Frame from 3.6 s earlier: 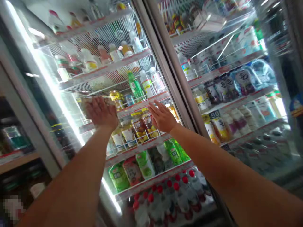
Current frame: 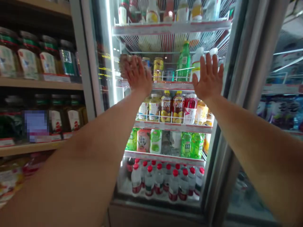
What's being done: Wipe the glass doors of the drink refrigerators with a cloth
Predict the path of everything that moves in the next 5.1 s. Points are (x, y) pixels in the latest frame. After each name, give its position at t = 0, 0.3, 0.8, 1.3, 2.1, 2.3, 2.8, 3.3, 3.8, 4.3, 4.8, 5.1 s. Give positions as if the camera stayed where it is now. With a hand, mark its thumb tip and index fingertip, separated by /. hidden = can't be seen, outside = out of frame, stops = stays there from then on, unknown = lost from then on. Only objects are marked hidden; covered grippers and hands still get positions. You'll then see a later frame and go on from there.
beige cleaning cloth: (130, 67) (180, 76) (135, 69) (143, 70) (171, 73) (144, 72) (167, 71) (131, 77) (181, 78) (134, 80) (126, 84) (175, 85)
left hand: (153, 71)/(143, 58) (191, 90)/(195, 75) (152, 76)/(143, 62) (155, 83)/(153, 67) (180, 88)/(184, 72) (156, 84)/(154, 69) (179, 85)/(176, 70) (146, 87)/(141, 72) (193, 94)/(192, 76) (150, 88)/(144, 73) (146, 84)/(132, 74) (187, 101)/(187, 86)
right hand: (195, 74)/(202, 57) (194, 76)/(202, 57) (194, 78)/(202, 57) (194, 78)/(202, 58) (196, 81)/(203, 58) (194, 79)/(201, 59) (196, 80)/(202, 59) (199, 82)/(203, 58) (198, 79)/(202, 59) (198, 80)/(203, 60) (197, 78)/(202, 60) (198, 78)/(202, 61)

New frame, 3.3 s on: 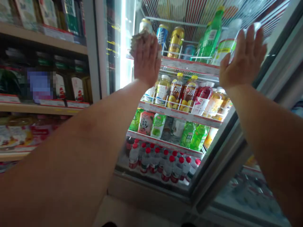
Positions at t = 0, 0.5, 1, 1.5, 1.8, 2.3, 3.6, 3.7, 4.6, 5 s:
beige cleaning cloth: (143, 44) (203, 55) (147, 48) (136, 52) (194, 64) (137, 54) (223, 53) (231, 52) (229, 63) (251, 54)
left hand: (160, 60)/(156, 40) (213, 79)/(219, 54) (163, 63)/(159, 41) (159, 56)/(144, 41) (204, 86)/(209, 67) (153, 62)/(146, 46) (187, 63)/(189, 39) (178, 69)/(179, 48) (177, 70)/(178, 50) (177, 70)/(177, 51)
right hand: (224, 65)/(241, 31) (226, 60)/(240, 32) (224, 62)/(240, 32) (225, 57)/(240, 32) (226, 58)/(240, 33) (226, 59)/(240, 33) (219, 63)/(221, 39) (223, 59)/(226, 38) (215, 75)/(221, 54) (238, 66)/(247, 44)

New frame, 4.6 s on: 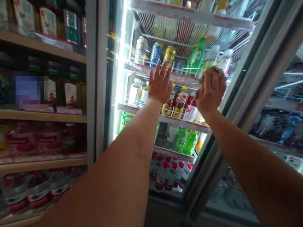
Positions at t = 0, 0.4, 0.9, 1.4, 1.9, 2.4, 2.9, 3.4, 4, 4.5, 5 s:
beige cleaning cloth: (212, 79) (227, 74) (197, 84) (185, 84) (205, 74) (231, 76) (193, 91) (190, 94) (192, 92) (203, 88) (180, 98)
left hand: (171, 83)/(171, 66) (170, 83)/(171, 67) (171, 82)/(171, 66) (170, 83)/(170, 67) (170, 83)/(172, 66) (170, 83)/(172, 66) (171, 83)/(172, 67) (171, 83)/(173, 66) (171, 83)/(172, 66) (170, 86)/(170, 70) (159, 91)/(152, 78)
right hand: (202, 88)/(206, 72) (219, 82)/(224, 66) (194, 92)/(190, 81) (179, 95)/(177, 80) (195, 85)/(198, 69) (217, 85)/(225, 67) (190, 102)/(186, 88) (186, 105)/(181, 92) (187, 102)/(183, 90) (196, 96)/(198, 80) (180, 109)/(171, 101)

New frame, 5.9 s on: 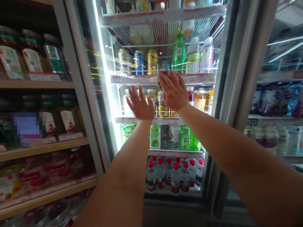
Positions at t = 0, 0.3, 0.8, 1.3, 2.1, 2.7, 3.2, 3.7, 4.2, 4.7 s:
beige cleaning cloth: (168, 79) (159, 90) (155, 90) (165, 92) (178, 81) (165, 91) (172, 84) (186, 70) (177, 85) (176, 84)
left hand: (149, 98)/(139, 87) (148, 98)/(140, 87) (148, 98)/(140, 87) (148, 99)/(140, 87) (148, 99)/(140, 87) (139, 90)/(132, 79) (135, 89)/(127, 73) stops
right hand: (164, 92)/(157, 78) (159, 99)/(149, 89) (155, 101)/(143, 92) (167, 102)/(155, 91) (172, 93)/(169, 76) (164, 101)/(157, 90) (170, 94)/(166, 81) (183, 83)/(177, 66) (177, 98)/(166, 87) (177, 98)/(168, 85)

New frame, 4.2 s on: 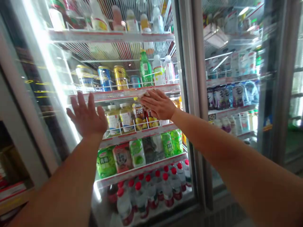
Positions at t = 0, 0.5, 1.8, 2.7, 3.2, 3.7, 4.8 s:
beige cleaning cloth: (149, 98) (148, 98) (151, 88) (139, 104) (139, 102) (170, 86) (161, 92)
right hand: (152, 110)/(139, 101) (152, 110)/(140, 100) (151, 89)/(148, 78) (144, 112)/(131, 107) (144, 113)/(133, 106) (168, 96)/(164, 84) (160, 104)/(159, 90)

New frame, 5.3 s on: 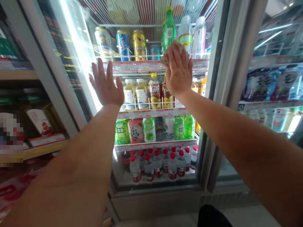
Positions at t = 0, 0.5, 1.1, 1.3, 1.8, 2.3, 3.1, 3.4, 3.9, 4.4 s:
beige cleaning cloth: (173, 54) (155, 53) (163, 51) (141, 95) (162, 82) (181, 73) (214, 64) (183, 84) (183, 85) (151, 99)
left hand: (120, 79)/(110, 62) (121, 78)/(110, 63) (117, 80)/(109, 62) (116, 80)/(110, 62) (116, 79)/(109, 62) (118, 77)/(109, 62) (117, 79)/(109, 62) (116, 79)/(109, 62) (118, 92)/(108, 76) (115, 96)/(107, 81)
right hand: (168, 70)/(165, 51) (151, 70)/(145, 51) (156, 67)/(151, 46) (145, 103)/(132, 97) (164, 91)/(155, 81) (181, 85)/(172, 75) (206, 73)/(212, 55) (184, 99)/(173, 88) (184, 98)/(174, 85) (150, 110)/(141, 96)

